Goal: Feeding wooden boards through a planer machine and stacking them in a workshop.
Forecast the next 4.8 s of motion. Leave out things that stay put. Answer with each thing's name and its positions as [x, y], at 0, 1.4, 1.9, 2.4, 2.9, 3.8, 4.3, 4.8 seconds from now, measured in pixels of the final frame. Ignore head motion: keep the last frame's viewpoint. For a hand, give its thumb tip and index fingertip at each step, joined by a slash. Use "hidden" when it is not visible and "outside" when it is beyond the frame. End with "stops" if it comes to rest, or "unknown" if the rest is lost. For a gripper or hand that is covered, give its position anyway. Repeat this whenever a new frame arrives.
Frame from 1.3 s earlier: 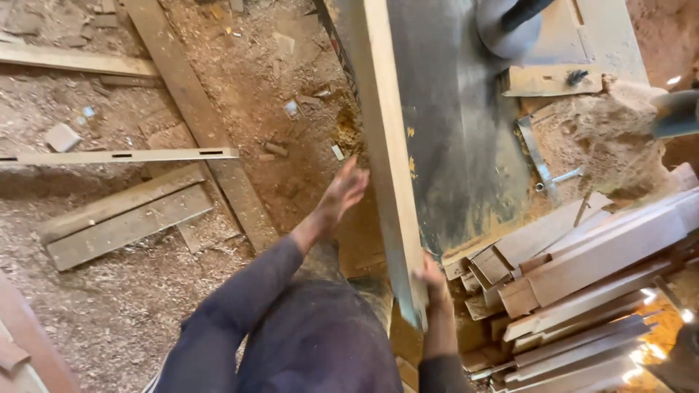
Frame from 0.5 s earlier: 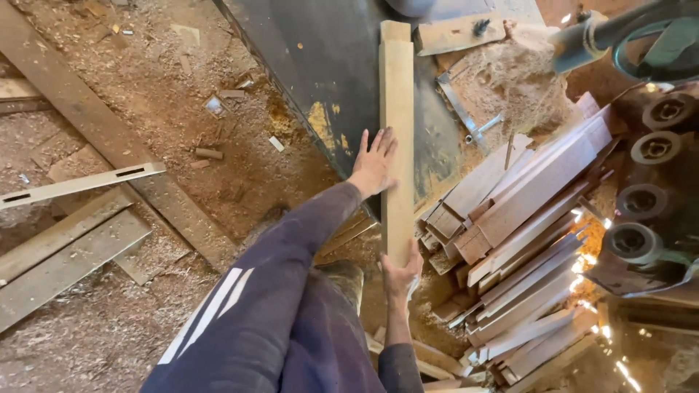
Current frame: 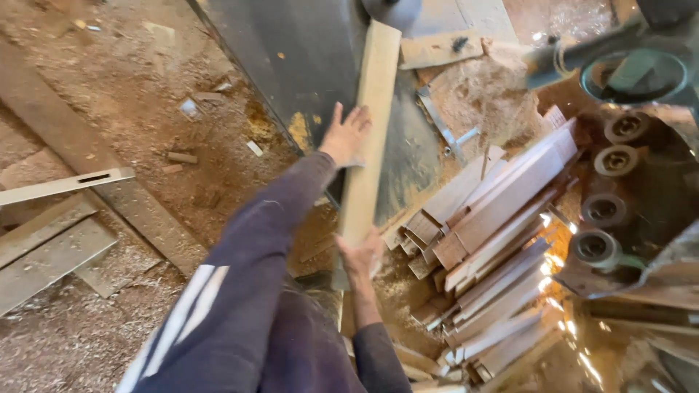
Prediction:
pale wooden board with tenon ends: [366, 153] [377, 158] [367, 170] [547, 319] [374, 191] [351, 153] [366, 204] [376, 183]
left hand: [366, 162]/[370, 121] [377, 169]/[377, 121] [357, 200]/[376, 147] [562, 347]/[569, 304] [379, 209]/[375, 170] [361, 154]/[366, 111] [365, 250]/[378, 226] [378, 199]/[376, 151]
right hand: [331, 235]/[361, 221] [382, 246]/[372, 264] [366, 271]/[353, 281] [445, 340]/[427, 318] [385, 287]/[383, 291] [346, 247]/[338, 246] [367, 309]/[346, 306] [383, 291]/[378, 288]

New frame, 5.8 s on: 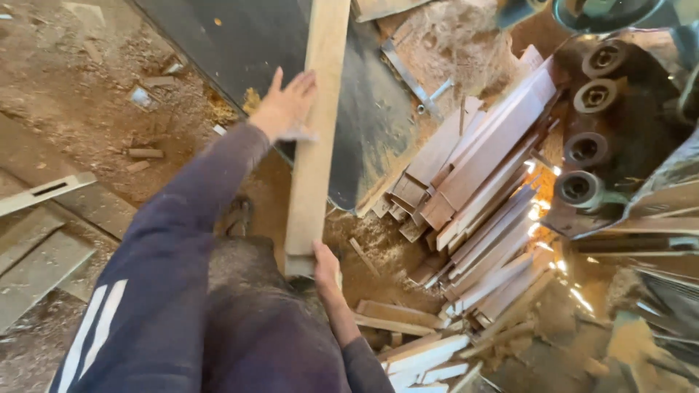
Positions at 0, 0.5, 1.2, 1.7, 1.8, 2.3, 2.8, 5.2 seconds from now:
pale wooden board with tenon ends: [317, 131] [322, 215] [431, 255] [496, 275] stops
left hand: [321, 139]/[320, 85] [395, 264]/[365, 229] [522, 354]/[512, 326] [465, 322]/[451, 297] [448, 308]/[433, 283] [472, 308]/[457, 289] [504, 316]/[488, 305] [524, 326]/[499, 300]
right hand: [319, 246]/[312, 246] [349, 361]/[362, 364] outside outside [427, 383]/[419, 383] [481, 342]/[474, 343] [496, 317]/[501, 322] unknown

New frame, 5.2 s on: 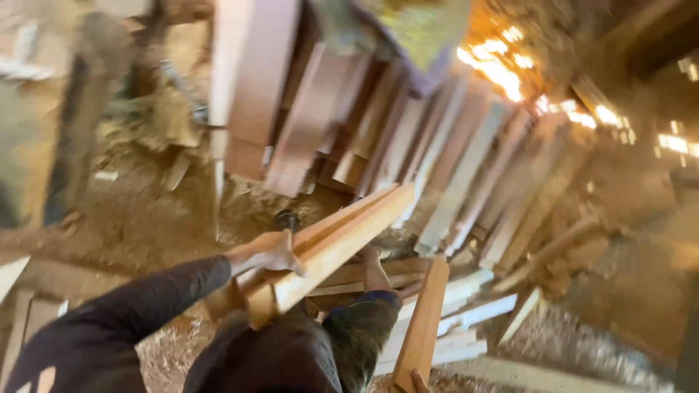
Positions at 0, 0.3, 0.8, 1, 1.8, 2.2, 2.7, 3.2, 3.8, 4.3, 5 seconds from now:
brown wooden board with tenon ends: hidden [422, 276] [316, 161] [260, 155] [123, 160] [97, 148] [109, 142] [124, 153] [141, 118] [132, 111] [115, 125]
orange wooden board with tenon ends: [339, 246] [220, 282] [154, 359] [101, 372] outside outside outside stops
reddish wooden board with sawdust on it: [311, 238] [177, 284] [98, 392] outside outside outside outside stops
left hand: [306, 277]/[289, 247] [150, 350]/[136, 310] outside outside outside outside outside outside outside outside outside

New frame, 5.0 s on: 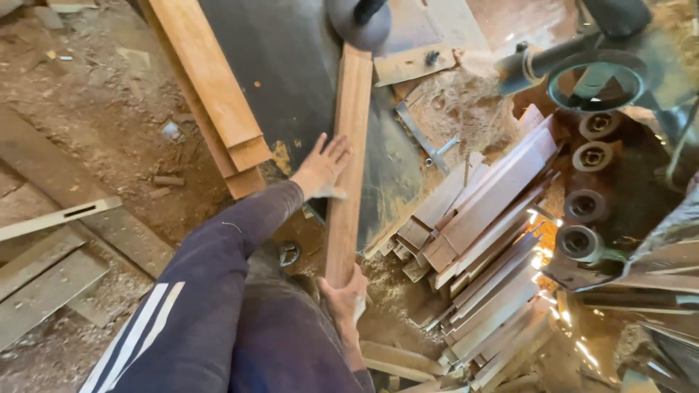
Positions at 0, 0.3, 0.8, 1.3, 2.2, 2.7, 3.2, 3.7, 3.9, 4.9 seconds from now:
brown wooden board with tenon ends: [348, 169] [360, 209] [374, 192] [368, 171] [402, 250] [422, 212] [380, 191] [370, 171] [356, 166] [376, 206]
left hand: [345, 199]/[351, 152] [346, 239]/[360, 234] [379, 205]/[373, 156] [368, 173]/[368, 134] [400, 275]/[424, 270] [424, 219]/[411, 201] [380, 194]/[375, 149] [371, 174]/[369, 127] [357, 171]/[361, 124] [373, 215]/[370, 164]
right hand: [316, 281]/[353, 262] [350, 323]/[352, 296] [386, 282]/[380, 288] [374, 258]/[365, 267] [431, 332]/[416, 324] [405, 321]/[397, 321] [394, 274]/[386, 285] [384, 260]/[368, 277] [359, 260]/[352, 270] [379, 308]/[371, 313]

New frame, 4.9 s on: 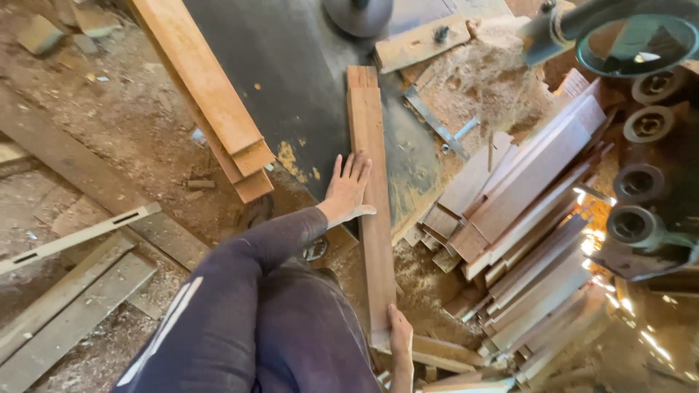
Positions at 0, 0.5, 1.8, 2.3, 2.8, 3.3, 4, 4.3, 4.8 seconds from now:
brown wooden board with tenon ends: [372, 205] [370, 174] [408, 311] [542, 328] [525, 300] stops
orange wooden board with tenon ends: [200, 76] [200, 76] [200, 76] [200, 76] [200, 76] [223, 60] [357, 231] [391, 217] [392, 181]
left hand: [377, 212]/[371, 160] [377, 177]/[368, 125] [399, 337]/[387, 333] [481, 379]/[483, 359] [275, 274]/[263, 264] [218, 235]/[213, 227] [379, 230]/[370, 232] [397, 238]/[375, 198] [406, 200]/[389, 160]
right hand: [391, 306]/[385, 309] [394, 271]/[395, 275] outside outside [338, 209]/[347, 189] [237, 139]/[253, 117] [403, 347]/[397, 312] [405, 319]/[423, 301] [421, 266]/[417, 271]

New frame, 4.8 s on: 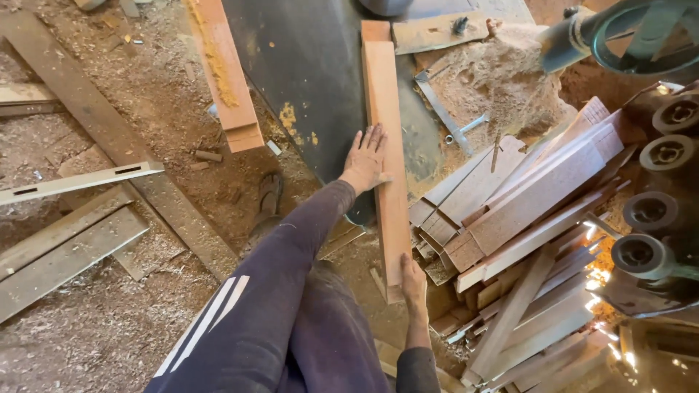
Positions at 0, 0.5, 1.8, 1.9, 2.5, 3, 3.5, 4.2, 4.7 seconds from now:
orange wooden board with tenon ends: [388, 164] [383, 148] [374, 183] [373, 176] [361, 141] [403, 236] [497, 203] [383, 157] [378, 145]
left hand: [396, 179]/[386, 136] [389, 165]/[382, 121] [388, 215]/[385, 157] [386, 202]/[379, 150] [369, 155]/[375, 107] [389, 254]/[409, 249] [464, 228]/[470, 209] [385, 159]/[379, 120] [381, 143]/[377, 105]
right hand: [402, 255]/[399, 263] [395, 241]/[390, 251] [395, 301]/[387, 315] [394, 291]/[389, 312] [355, 246]/[351, 252] [430, 349]/[416, 344] [416, 328]/[411, 329] [400, 256]/[396, 261] [393, 241]/[390, 247]

